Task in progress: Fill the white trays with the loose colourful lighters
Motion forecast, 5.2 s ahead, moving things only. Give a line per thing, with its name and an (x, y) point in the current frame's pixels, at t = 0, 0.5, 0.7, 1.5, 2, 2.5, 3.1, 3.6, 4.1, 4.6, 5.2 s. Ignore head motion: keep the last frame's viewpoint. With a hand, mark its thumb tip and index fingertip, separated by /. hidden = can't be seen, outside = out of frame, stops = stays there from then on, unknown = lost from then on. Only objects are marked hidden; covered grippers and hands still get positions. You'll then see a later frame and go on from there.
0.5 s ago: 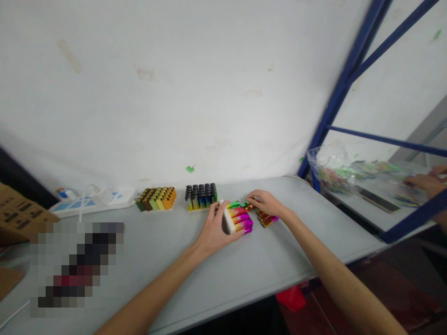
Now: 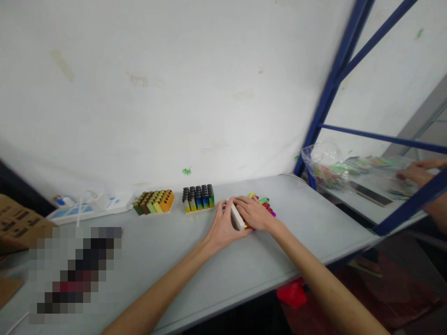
white plastic tray: (237, 217) (233, 219) (228, 219) (229, 221) (221, 222) (222, 220) (216, 222) (218, 223) (203, 232) (187, 253) (160, 225)
white tray of black-topped green and gold lighters: (198, 199) (198, 199) (198, 199) (198, 199) (198, 199) (198, 199) (198, 199) (198, 199) (198, 199) (198, 199) (195, 214)
left hand: (250, 230)/(236, 197) (245, 233)/(233, 200) (243, 234)/(230, 201) (240, 238)/(232, 201) (232, 238)/(224, 202) (234, 238)/(224, 200) (229, 242)/(219, 203) (229, 241)/(221, 206) (213, 254)/(202, 222) (179, 265)/(185, 245) (156, 241)/(161, 236)
right hand: (238, 208)/(231, 205) (248, 204)/(240, 201) (247, 204)/(241, 203) (235, 215)/(227, 209) (243, 208)/(234, 205) (224, 217)/(217, 214) unknown

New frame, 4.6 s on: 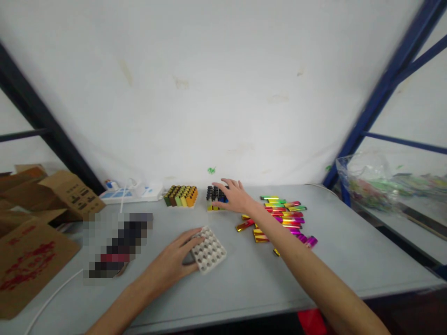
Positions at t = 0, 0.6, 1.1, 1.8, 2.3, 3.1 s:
white plastic tray: (208, 249) (185, 218) stops
white tray of black-topped green and gold lighters: (218, 198) (217, 213) (221, 223) (244, 222) (251, 218) (253, 218)
left hand: (199, 259)/(206, 241) (180, 232)/(184, 228) (210, 243)/(207, 215) (253, 237)/(233, 198) (255, 235)/(246, 195) (258, 237)/(246, 197)
right hand: (214, 202)/(215, 184) (203, 214)/(213, 198) (209, 220)/(224, 209) (235, 197)/(245, 204) (252, 196)/(251, 191) (258, 198)/(255, 202)

